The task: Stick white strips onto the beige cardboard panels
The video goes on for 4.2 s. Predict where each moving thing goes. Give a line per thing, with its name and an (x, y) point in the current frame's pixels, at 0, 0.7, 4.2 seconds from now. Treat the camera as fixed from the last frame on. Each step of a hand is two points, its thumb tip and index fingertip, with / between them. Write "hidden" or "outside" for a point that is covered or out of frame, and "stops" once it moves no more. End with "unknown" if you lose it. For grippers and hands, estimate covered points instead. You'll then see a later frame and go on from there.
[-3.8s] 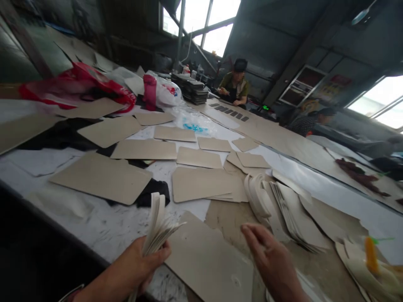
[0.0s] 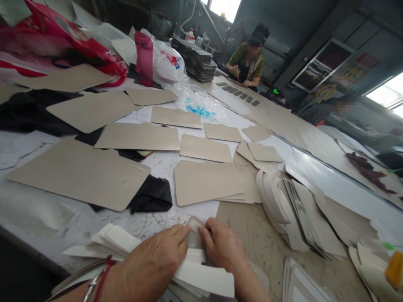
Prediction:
bundle of white strips: (151, 260) (153, 253) (149, 249)
single white strip: (196, 226) (198, 225) (226, 248)
right hand: (204, 229)/(203, 235) (204, 228)/(203, 234) outside/(270, 276)

